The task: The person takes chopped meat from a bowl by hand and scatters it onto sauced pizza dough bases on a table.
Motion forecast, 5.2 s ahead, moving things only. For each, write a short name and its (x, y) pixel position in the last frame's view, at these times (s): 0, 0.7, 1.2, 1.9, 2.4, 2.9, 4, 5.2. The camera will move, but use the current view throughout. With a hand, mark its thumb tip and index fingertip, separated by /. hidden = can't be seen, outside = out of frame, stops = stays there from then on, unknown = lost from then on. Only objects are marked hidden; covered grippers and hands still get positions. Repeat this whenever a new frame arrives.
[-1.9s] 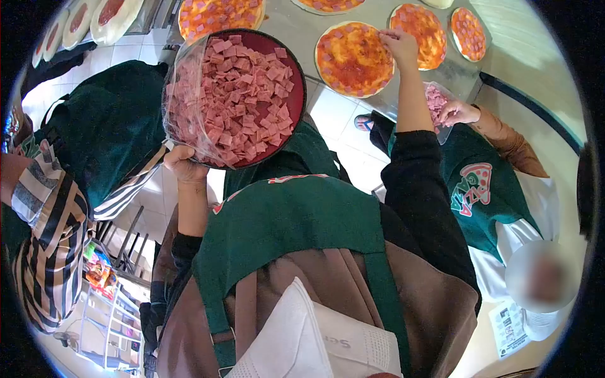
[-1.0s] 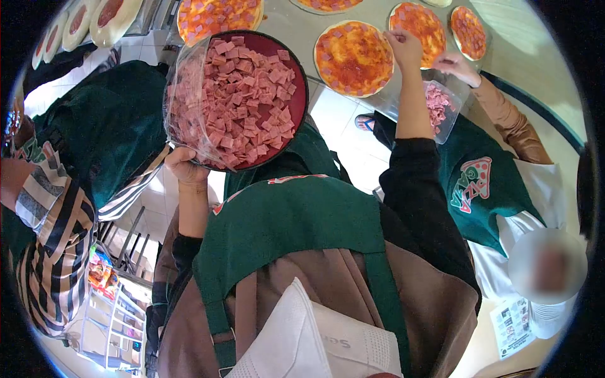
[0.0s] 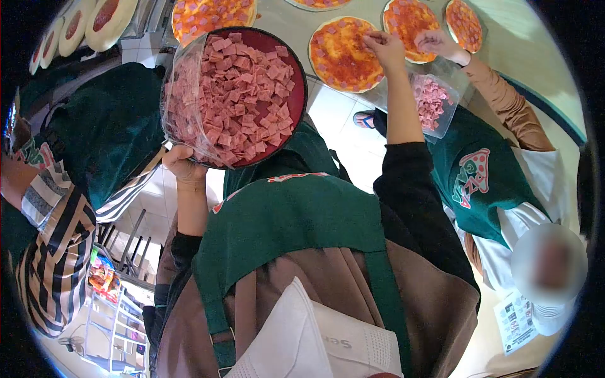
red bowl of chopped meat with plastic wrap: (232, 100) (230, 102) (225, 105) (220, 110) (220, 112) (218, 114) (224, 116) (260, 119)
right hand: (366, 37)/(367, 34) (367, 35)/(368, 37) (359, 36)/(362, 29) (353, 49)/(344, 41) (333, 49)/(340, 44) (346, 49)/(345, 46) (342, 67)/(339, 65) (344, 70)/(350, 66)

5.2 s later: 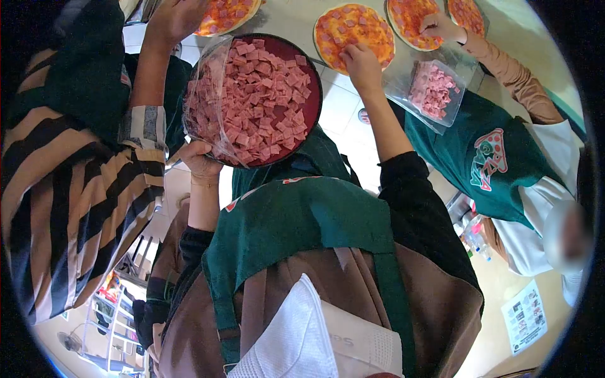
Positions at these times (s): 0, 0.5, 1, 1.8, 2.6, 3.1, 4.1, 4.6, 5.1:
red bowl of chopped meat with plastic wrap: (253, 100) (238, 116) (254, 104) (265, 100) (243, 111) (241, 108) (239, 106) (231, 101) (226, 98)
left hand: outside (185, 173)/(192, 122) (203, 149)/(214, 102) (215, 141)/(226, 95) (197, 159)/(203, 117) (193, 158)/(199, 116) (190, 159)/(195, 114) (183, 153)/(190, 110) unknown
right hand: (344, 53)/(350, 49) (350, 64)/(352, 60) (326, 86)/(326, 73) (316, 102)/(312, 93) (359, 64)/(364, 62) (378, 60)/(376, 57) (384, 52)/(387, 50) (378, 51)/(380, 47) (376, 38)/(384, 37)

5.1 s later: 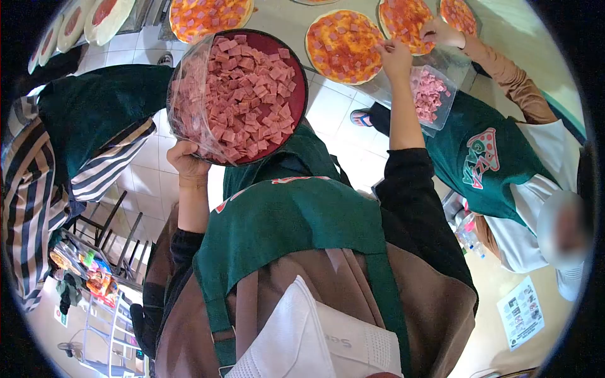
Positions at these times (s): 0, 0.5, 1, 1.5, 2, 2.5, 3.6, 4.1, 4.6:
red bowl of chopped meat with plastic wrap: (241, 98) (237, 96) (236, 93) (238, 89) (244, 85) (244, 88) (236, 97) stops
right hand: (378, 45)/(384, 44) (378, 41)/(379, 38) (380, 40)/(385, 37) (363, 45)/(371, 40) (289, 84)/(291, 61) (282, 82)/(280, 72) (354, 46)/(356, 42) (348, 54)/(349, 50) (348, 52)/(351, 46)

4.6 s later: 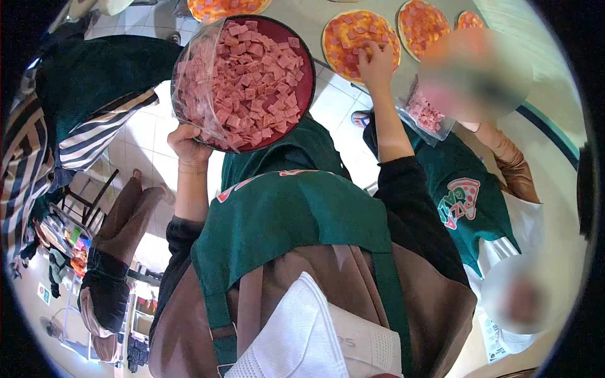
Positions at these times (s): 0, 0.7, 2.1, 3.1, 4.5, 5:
red bowl of chopped meat with plastic wrap: (244, 83) (247, 82) (243, 71) hidden (230, 96) (196, 133)
right hand: (362, 51)/(365, 45) (374, 56)/(381, 50) (360, 67)/(357, 59) (387, 58)/(389, 54) (370, 76)/(369, 71) (310, 112)/(313, 110)

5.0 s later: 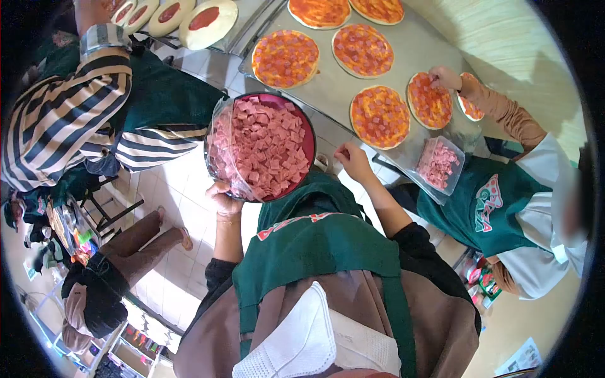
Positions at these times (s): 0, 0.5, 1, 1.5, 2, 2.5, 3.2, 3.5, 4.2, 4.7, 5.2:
red bowl of chopped meat with plastic wrap: (261, 146) (232, 135) (200, 84) (205, 66) (210, 51) (200, 64) (195, 81) (195, 80) (203, 78) (213, 60) (260, 8)
pizza topped with chopped meat: (285, 59) (285, 59) (285, 59) (285, 59) (285, 59) (285, 59) (285, 59) (280, 51) (292, 62) (307, 58) (424, 26)
left hand: (225, 187)/(227, 152) (196, 178)/(201, 144) (162, 123)/(172, 95) unknown
right hand: (339, 155)/(341, 153) (314, 89)/(317, 88) (300, 13)/(302, 14) outside outside (283, 41)/(291, 38) (314, 60)/(299, 67) (314, 56)/(298, 63) (314, 57)/(301, 49) (339, 57)/(326, 45) (444, 37)/(438, 22)

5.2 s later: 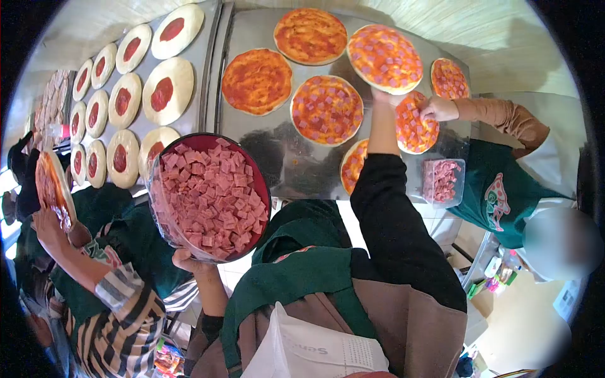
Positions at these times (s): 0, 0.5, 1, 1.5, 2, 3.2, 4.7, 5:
red bowl of chopped meat with plastic wrap: (210, 198) (217, 166) (214, 172) (196, 207) (193, 227) (202, 247) (212, 267) (216, 262)
pizza topped with chopped meat: (385, 59) (391, 48) stops
pizza base spread with sauce: (257, 81) (257, 81) (257, 81) (257, 81) (256, 82) (268, 172) (219, 226) (219, 226)
left hand: (185, 255)/(180, 209) (189, 219)/(187, 183) (188, 224)/(181, 194) (183, 256)/(177, 228) (185, 275)/(175, 247) (189, 291)/(178, 263) (204, 294)/(197, 265) (207, 290)/(201, 261)
right hand: (415, 74)/(401, 53) (405, 55)/(400, 39) (325, 74)/(316, 71) (266, 123)/(263, 122) (275, 104)/(265, 104) (287, 176)/(271, 171) (215, 246)/(205, 241) (222, 240)/(215, 235)

